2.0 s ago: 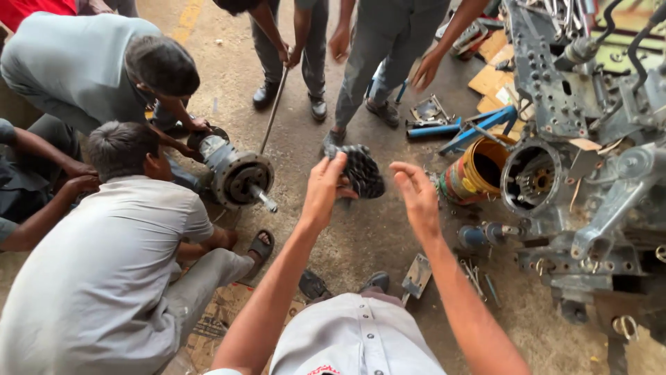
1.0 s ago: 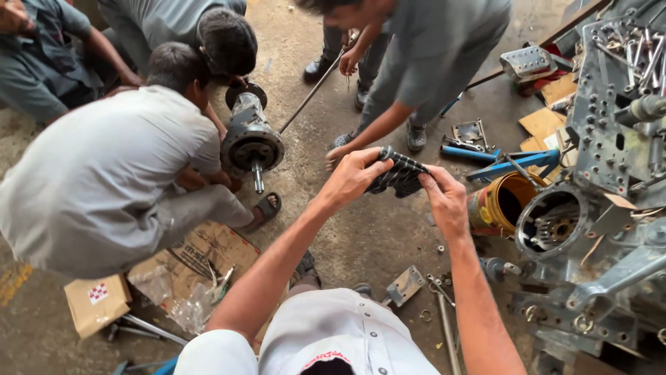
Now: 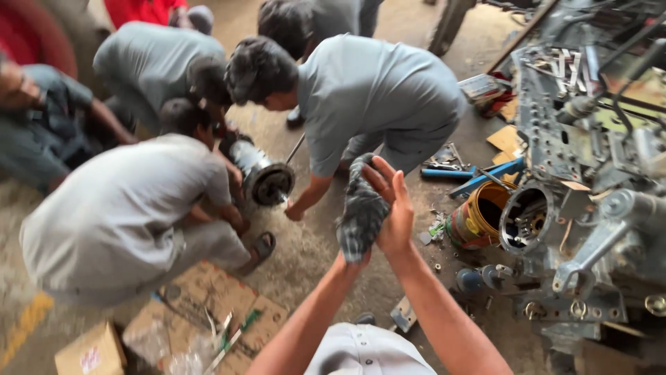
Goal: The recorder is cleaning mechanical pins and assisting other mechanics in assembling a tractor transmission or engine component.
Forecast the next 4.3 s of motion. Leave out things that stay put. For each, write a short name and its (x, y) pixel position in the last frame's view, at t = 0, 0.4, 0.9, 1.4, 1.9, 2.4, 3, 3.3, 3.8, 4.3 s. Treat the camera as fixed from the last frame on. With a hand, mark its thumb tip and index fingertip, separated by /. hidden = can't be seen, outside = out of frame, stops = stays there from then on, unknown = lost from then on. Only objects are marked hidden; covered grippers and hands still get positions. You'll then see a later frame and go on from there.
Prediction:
dark striped rag: (361, 208) (343, 191) (406, 225) (391, 227) (373, 196) (436, 278) (380, 227) (399, 252) (383, 219) (432, 267)
left hand: (365, 195)/(372, 188) (346, 183)/(356, 178) (398, 225)/(413, 198) (393, 245)/(410, 222) (368, 188)/(381, 179) (418, 276)/(431, 260) (376, 229)/(383, 214) (399, 259)/(402, 236) (379, 222)/(385, 205) (412, 270)/(426, 258)
right hand: (405, 173)/(374, 158) (410, 186)/(365, 160) (437, 195)/(409, 171) (432, 212)/(409, 189) (433, 228)/(406, 205) (450, 235)/(437, 227) (380, 239)/(389, 214) (416, 222)/(403, 207) (385, 237)/(390, 210) (439, 222)/(426, 211)

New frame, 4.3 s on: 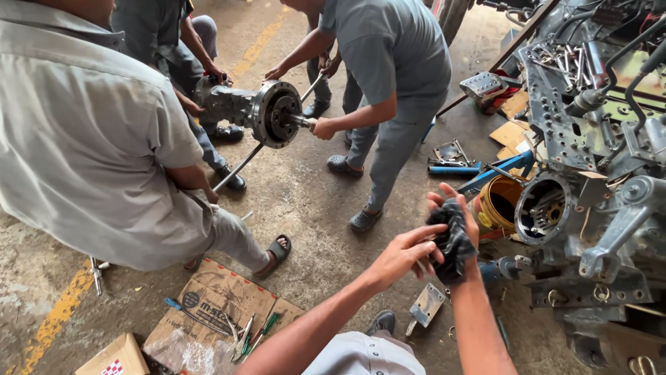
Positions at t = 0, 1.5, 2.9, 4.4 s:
dark striped rag: (452, 240) (439, 236) (495, 196) (465, 229)
left hand: (432, 244)/(445, 232) (440, 232)/(444, 214) (495, 177)/(501, 175) (474, 198)/(476, 209)
right hand: (457, 196)/(443, 186) (459, 222)/(436, 204) (574, 145)/(573, 145) (473, 220)/(475, 214)

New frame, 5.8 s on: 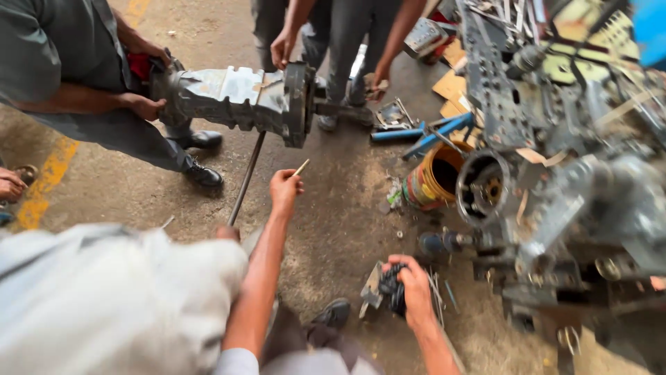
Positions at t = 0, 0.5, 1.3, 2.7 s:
dark striped rag: (394, 289) (428, 292) outside hidden
thin metal pin: (300, 169) (305, 217) hidden (233, 172)
left hand: (296, 176)/(295, 171) (297, 224)/(297, 223) outside (214, 173)/(227, 174)
right hand: (400, 276)/(390, 261) (430, 279)/(417, 263) outside (338, 349)/(318, 325)

